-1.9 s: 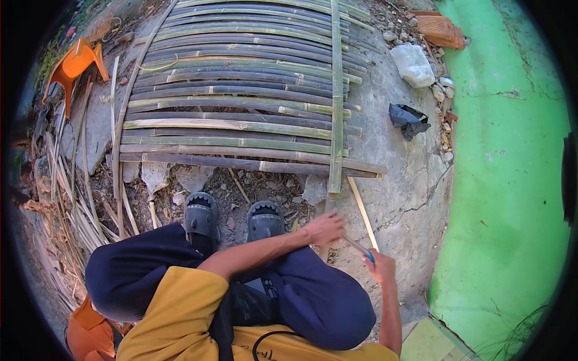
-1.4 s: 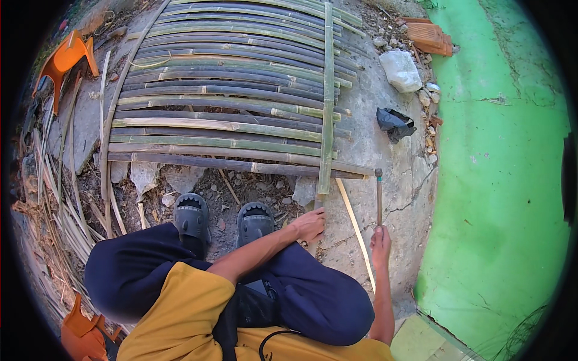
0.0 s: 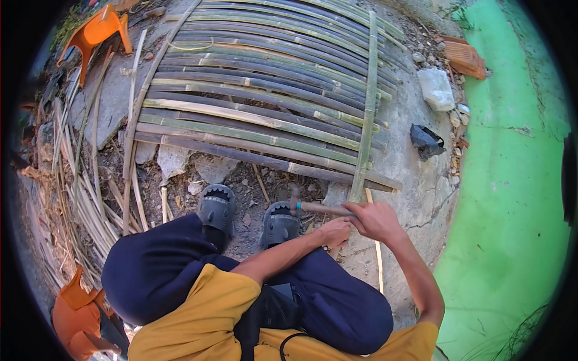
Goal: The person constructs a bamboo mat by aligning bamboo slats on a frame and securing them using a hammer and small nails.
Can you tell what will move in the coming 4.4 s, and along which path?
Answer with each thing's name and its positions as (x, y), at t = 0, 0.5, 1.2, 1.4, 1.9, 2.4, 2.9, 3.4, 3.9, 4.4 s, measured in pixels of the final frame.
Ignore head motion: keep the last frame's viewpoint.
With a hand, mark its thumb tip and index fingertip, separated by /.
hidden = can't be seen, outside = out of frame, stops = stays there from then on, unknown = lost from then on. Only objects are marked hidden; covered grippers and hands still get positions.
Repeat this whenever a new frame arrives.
hammer with teal-trimmed wooden handle: (321, 208) (311, 208) (285, 199) (282, 194) (303, 185) (333, 206) (414, 201) (404, 197) (405, 200) (406, 205)
dark gray bamboo slat: (264, 161) (264, 161) (264, 161) (264, 161) (264, 161) (264, 161) (260, 160) (253, 167) (254, 170) (257, 170)
left hand: (344, 242)/(339, 237) (345, 240)/(347, 231) (347, 238)/(346, 232) (345, 240)/(344, 234) (340, 239)/(337, 233) (341, 240)/(338, 232) (354, 193)/(360, 185) (374, 179)/(373, 170) stops
right hand: (350, 213)/(350, 200) (336, 216)/(332, 202) (311, 210)/(309, 197) (303, 209)/(301, 196) (319, 203)/(320, 192) (357, 221)/(358, 209) (395, 189)/(393, 194) (392, 186)/(391, 195) (387, 190)/(391, 197) (387, 192)/(392, 201)

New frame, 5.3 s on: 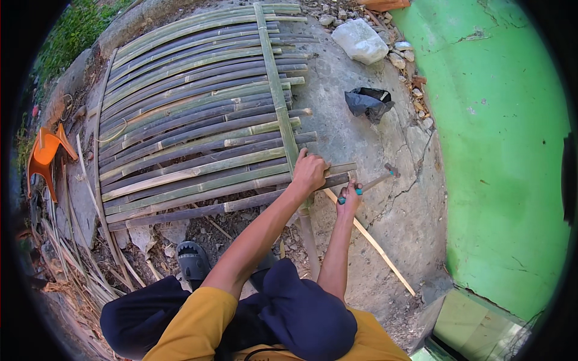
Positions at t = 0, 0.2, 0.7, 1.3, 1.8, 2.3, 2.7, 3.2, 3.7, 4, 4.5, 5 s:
hammer with teal-trimmed wooden handle: (373, 182) (372, 182) (369, 184) (369, 180) (365, 200) (309, 207) (285, 223) (284, 233) (292, 234) (293, 226) (318, 229) (363, 228)
dark gray bamboo slat: (225, 207) (226, 208) (226, 208) (223, 205) (202, 212) stops
left hand: (325, 171)/(328, 166) (326, 170)/(329, 166) (329, 175)/(328, 164) (328, 232)/(328, 222) (322, 248)/(316, 244) (326, 245)/(319, 243) (329, 245)/(322, 242) (328, 244)/(323, 240) (329, 244)/(322, 241) (329, 245)/(322, 241) (329, 246)/(324, 241) (263, 209)/(249, 166)
right hand: (352, 179)/(359, 184) (353, 178)/(356, 183) (353, 177)/(354, 182) (356, 173)/(355, 182) (378, 212)/(382, 206) (339, 212)/(335, 197) (304, 219)/(303, 206) (304, 228)/(305, 217) (311, 228)/(310, 217) (310, 228)/(311, 216) (341, 236)/(344, 225) (354, 245)/(351, 247)

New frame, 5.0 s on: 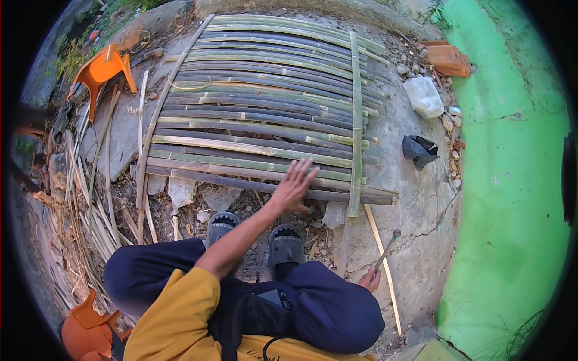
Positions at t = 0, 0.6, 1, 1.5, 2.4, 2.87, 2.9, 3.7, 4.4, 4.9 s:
hammer with teal-trimmed wooden handle: (386, 253) (336, 231) (341, 213) (328, 221) (370, 242) (342, 199) (337, 193) (288, 145) (341, 175) (381, 241)
left hand: (312, 208)/(318, 166) (296, 194)/(310, 161) (298, 189)/(310, 161) (298, 185)/(310, 159) (288, 193)/(290, 149) (271, 152)/(260, 127) (271, 152)/(261, 127) (255, 140)/(248, 125) (253, 140)/(246, 120) (335, 166)/(336, 143)
right hand: (374, 265)/(370, 267) (356, 237)/(360, 229) (361, 229)/(363, 222) (355, 230)/(357, 223) (362, 260)/(364, 260) (338, 222)/(338, 221) (335, 218)/(335, 216) (299, 165)/(296, 170) (336, 197)/(340, 196) (372, 248)/(372, 252)

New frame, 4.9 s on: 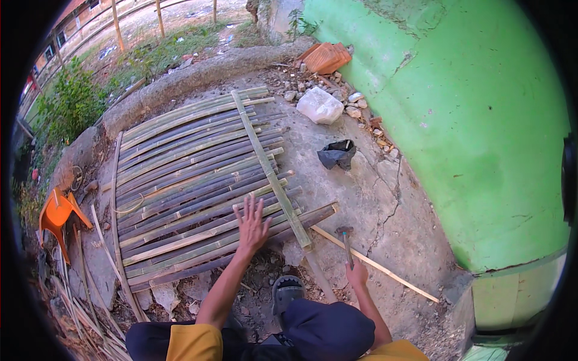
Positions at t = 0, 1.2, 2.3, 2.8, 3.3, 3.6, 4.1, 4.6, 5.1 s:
left hand: (270, 215)/(259, 196) (279, 221)/(272, 203) (299, 233)/(299, 228) (286, 219)/(286, 208) (281, 228)/(282, 220) stops
right hand: (351, 257)/(355, 259) (345, 154)/(346, 147) (305, 236)/(305, 229) (310, 223)/(311, 217) (306, 224)/(307, 222) (305, 226)/(305, 223) stops

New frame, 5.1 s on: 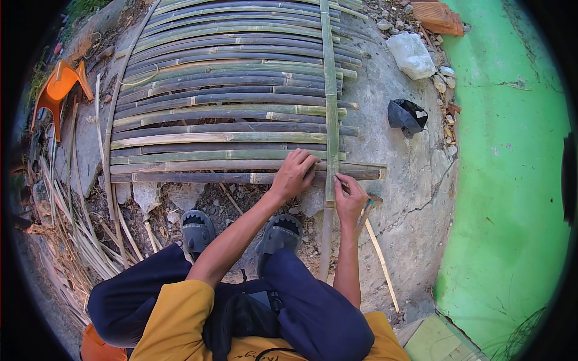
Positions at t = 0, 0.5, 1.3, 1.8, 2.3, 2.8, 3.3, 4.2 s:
hammer with teal-trimmed wooden handle: (365, 217) (365, 217) (365, 217) (362, 219) (380, 216) (348, 198) (349, 199) (366, 204)
left hand: (312, 168)/(317, 159) (320, 175)/(321, 161) (333, 178)/(333, 172) stops
right hand: (337, 177)/(339, 172) (337, 177)/(339, 171) (339, 181)/(344, 175) (362, 216)/(372, 213) (373, 218)/(374, 212) (346, 207)/(351, 198) (347, 205)/(350, 195) (352, 207)/(357, 196)

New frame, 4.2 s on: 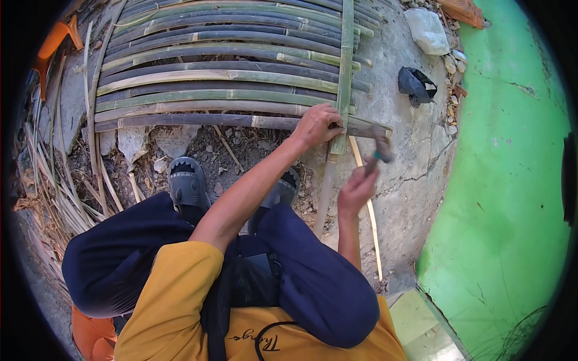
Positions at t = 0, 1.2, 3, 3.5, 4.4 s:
hammer with teal-trimmed wooden handle: (373, 162) (343, 200) (351, 156) (380, 170) (349, 154)
left hand: (340, 130)/(337, 124) (341, 180)/(336, 172) (328, 184)/(323, 177) stops
right hand: (358, 164)/(363, 154) (334, 193)/(337, 194) (353, 167)/(354, 163) (360, 171)/(363, 165) (351, 170)/(356, 168)

